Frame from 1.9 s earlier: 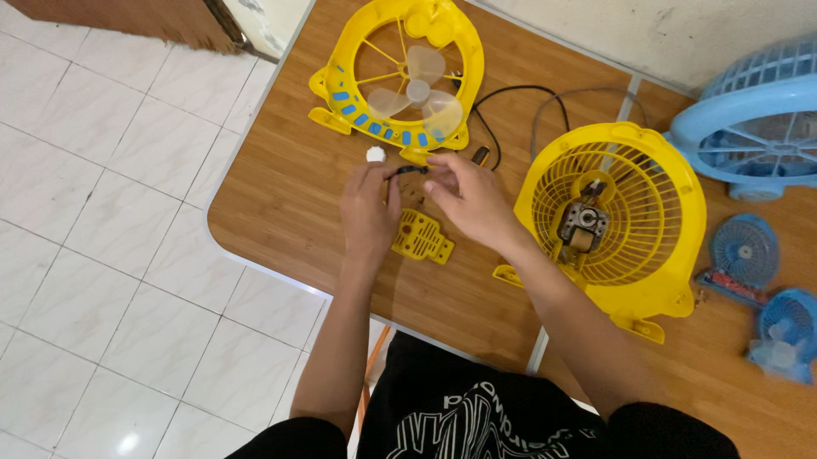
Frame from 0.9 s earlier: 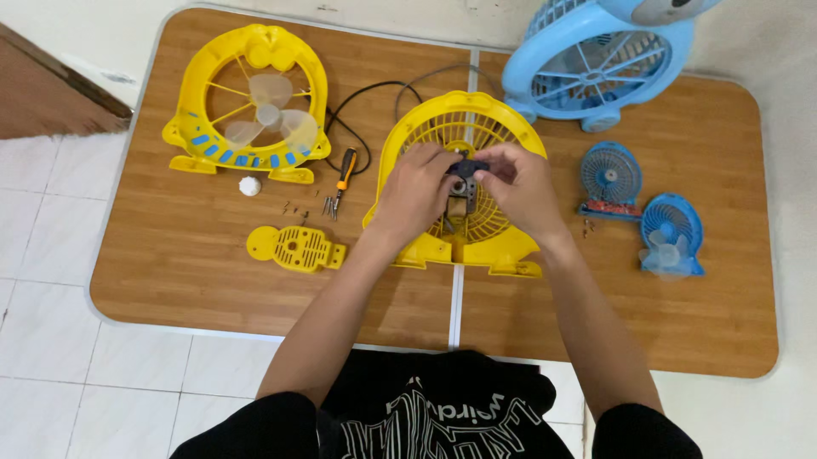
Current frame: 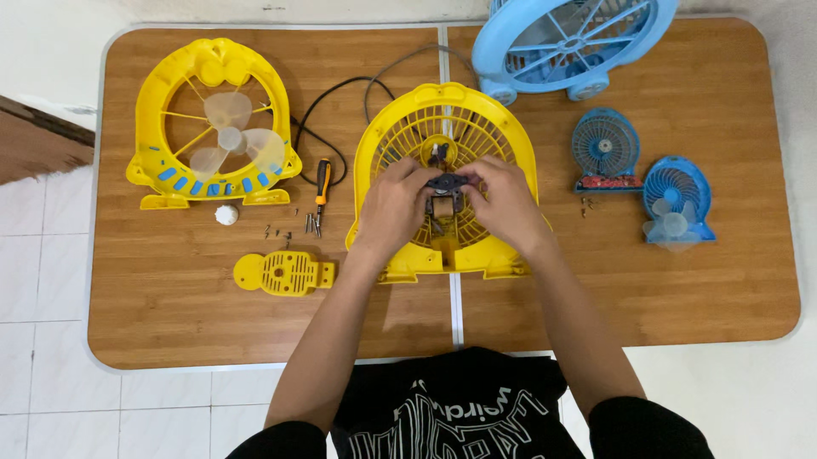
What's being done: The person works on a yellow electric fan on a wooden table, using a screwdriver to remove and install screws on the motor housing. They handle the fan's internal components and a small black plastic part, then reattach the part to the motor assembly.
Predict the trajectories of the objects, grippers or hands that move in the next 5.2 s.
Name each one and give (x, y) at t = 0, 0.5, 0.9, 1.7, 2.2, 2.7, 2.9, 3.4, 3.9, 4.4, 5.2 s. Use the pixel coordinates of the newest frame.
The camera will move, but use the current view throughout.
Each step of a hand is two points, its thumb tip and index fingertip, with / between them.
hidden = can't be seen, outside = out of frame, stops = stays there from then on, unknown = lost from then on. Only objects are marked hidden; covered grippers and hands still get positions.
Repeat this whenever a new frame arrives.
left hand: (429, 190)/(439, 174) (429, 189)/(438, 174) (430, 188)/(438, 174) (428, 188)/(436, 175) (432, 193)/(435, 176) (430, 188)/(433, 174) (430, 192)/(432, 177) (431, 193)/(432, 178) (436, 193)/(434, 178) (436, 194)/(436, 172) (446, 188)/(445, 174)
right hand: (464, 189)/(459, 174) (464, 188)/(459, 175) (463, 188)/(458, 174) (462, 187)/(457, 173) (455, 188)/(448, 171) (452, 189)/(446, 173) (453, 192)/(447, 173) (452, 190)/(451, 175) (448, 193)/(445, 174) (448, 195)/(448, 170) (458, 185)/(460, 183)

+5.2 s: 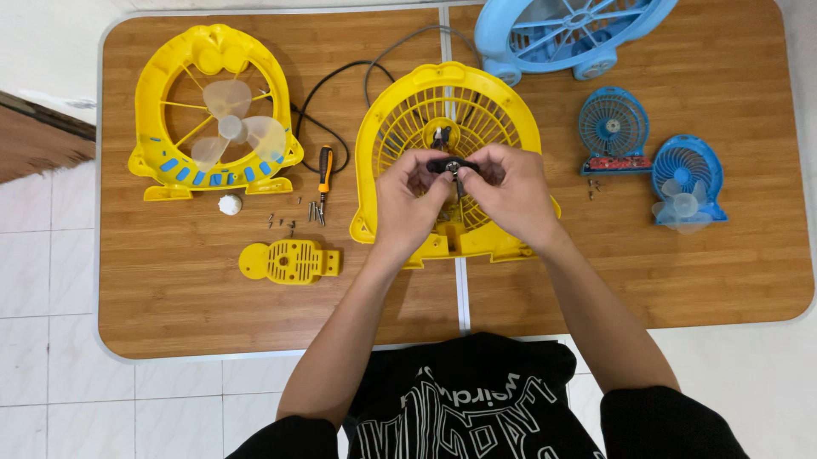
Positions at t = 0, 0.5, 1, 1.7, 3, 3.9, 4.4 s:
small black plastic motor bracket: (451, 164) (451, 164) (452, 165) (454, 166) (461, 171) (453, 163) (413, 165)
orange and black screwdriver: (324, 180) (324, 180) (324, 180) (324, 180) (324, 180) (324, 180) (331, 155)
left hand: (449, 175)/(447, 160) (450, 170)/(452, 163) (452, 173)/(452, 156) (452, 175)/(453, 159) (447, 181)/(449, 160) (439, 180)/(436, 156) (336, 177)/(325, 159)
right hand: (461, 171)/(463, 169) (459, 170)/(459, 161) (459, 172)/(460, 164) (459, 172)/(461, 163) (469, 185)/(476, 157) (457, 170)/(462, 150) (418, 178)/(416, 155)

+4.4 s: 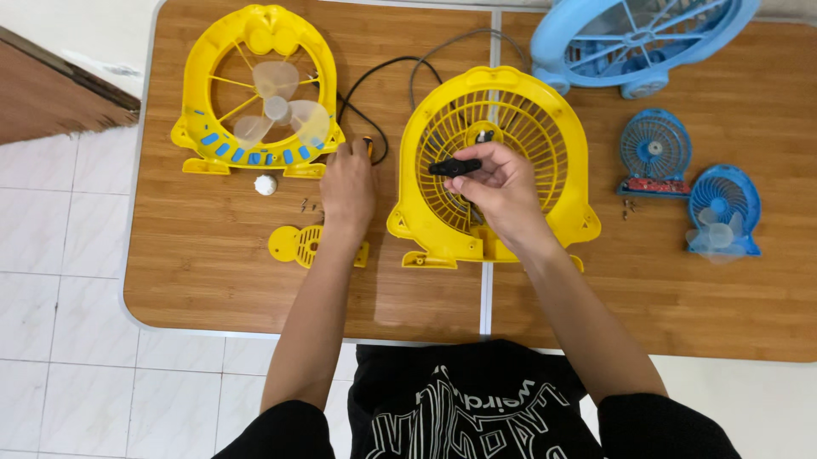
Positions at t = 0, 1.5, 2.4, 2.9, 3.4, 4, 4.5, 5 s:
small black plastic motor bracket: (453, 167) (489, 168) (494, 164) (492, 158) (496, 162) (490, 165) (491, 159) (490, 157)
orange and black screwdriver: (365, 149) (469, 171) (479, 184) (482, 190) (477, 175) (471, 159) (475, 185) (501, 191)
left hand: (367, 172)/(359, 152) (473, 178)/(455, 155) (481, 186)/(475, 166) (470, 194)/(479, 176) (483, 176)/(468, 156) (478, 169)/(458, 142) (482, 183)/(463, 168) (487, 192)/(493, 175)
right hand: (457, 180)/(457, 157) (487, 182)/(488, 158) (506, 159)/(497, 158) (512, 153)/(504, 155) (511, 157)/(503, 156) (499, 162)/(493, 159) (512, 153)/(500, 155) (509, 154)/(503, 155)

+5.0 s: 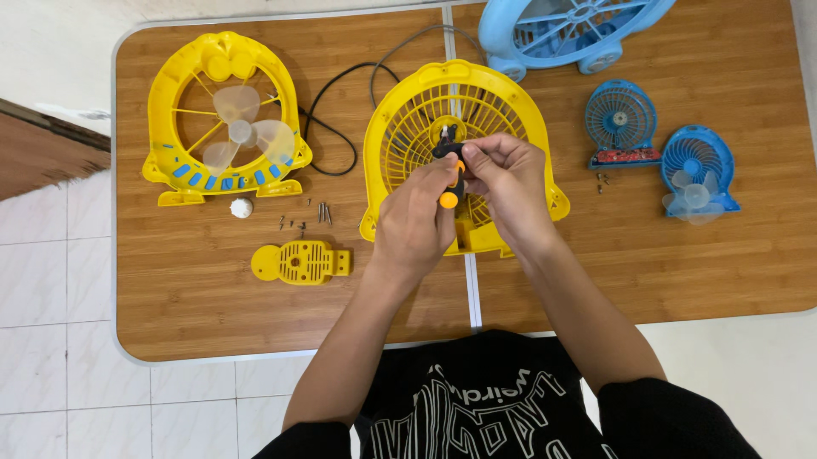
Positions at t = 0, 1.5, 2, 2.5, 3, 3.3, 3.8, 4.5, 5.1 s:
small black plastic motor bracket: (452, 150) (456, 154) (455, 154) (464, 146) (456, 147) (451, 146) (445, 165) (449, 167) (451, 170)
orange and black screwdriver: (453, 182) (452, 184) (453, 186) (405, 178) (441, 174) (440, 177) (407, 173) (373, 160) (387, 162)
left hand: (448, 185)/(447, 168) (448, 187)/(445, 168) (446, 186)/(445, 168) (428, 179)/(391, 161) (459, 177)/(445, 158) (456, 164)/(448, 150) (432, 157)/(428, 154) (382, 149)/(368, 126) (388, 156)/(376, 134)
right hand: (470, 145)/(465, 147) (472, 149)/(465, 149) (473, 151)/(466, 151) (488, 138)/(477, 138) (476, 143)/(468, 143) (467, 146)/(463, 143) (449, 167)/(444, 154) (447, 169)/(444, 163) (443, 172)/(442, 167)

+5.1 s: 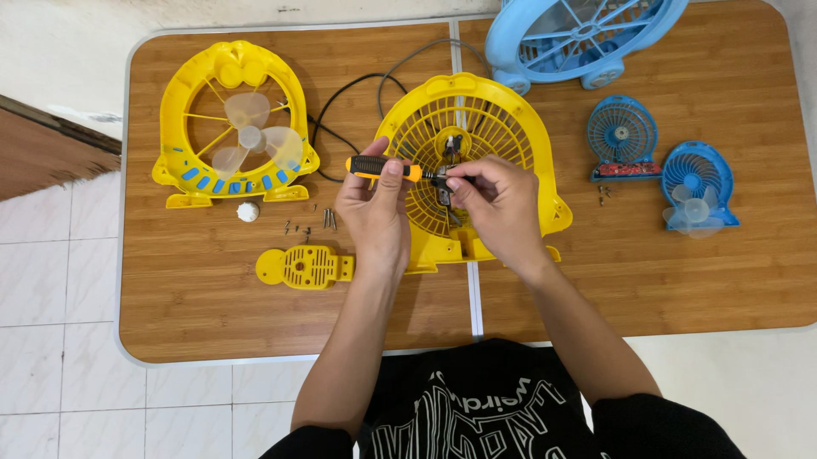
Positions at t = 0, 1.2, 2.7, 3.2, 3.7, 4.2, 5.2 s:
small black plastic motor bracket: (457, 180) (427, 179) (472, 161) (466, 170) stops
orange and black screwdriver: (394, 170) (362, 166) (359, 160) (350, 174) stops
left hand: (396, 164)/(384, 141) (383, 167)/(360, 150) (373, 161)/(358, 136) (455, 181)/(457, 162) (455, 186)/(455, 168) stops
right hand: (450, 181)/(449, 176) (413, 181)/(414, 171) (484, 168)/(477, 152) (485, 177)/(479, 161) (480, 179)/(476, 167) stops

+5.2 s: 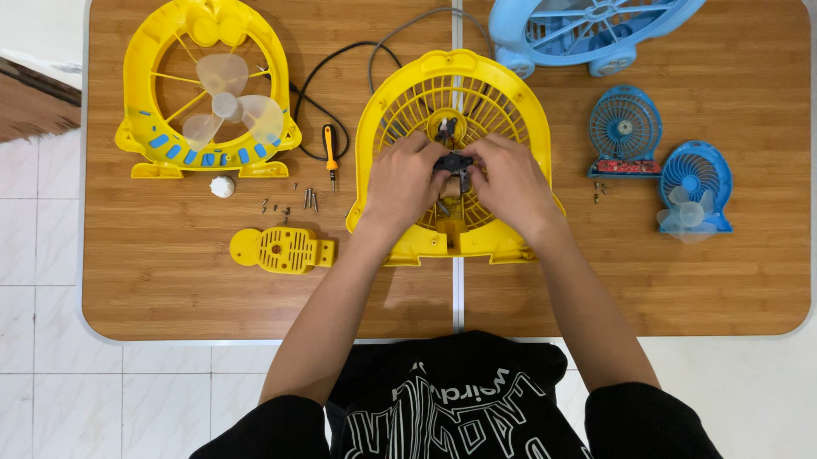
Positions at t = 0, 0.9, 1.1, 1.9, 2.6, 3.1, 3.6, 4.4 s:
right hand: (471, 169)/(467, 155) (471, 170)/(467, 158) (470, 170)/(467, 158) (458, 161)/(449, 151) (457, 164)/(452, 152) (458, 169)/(459, 161) stops

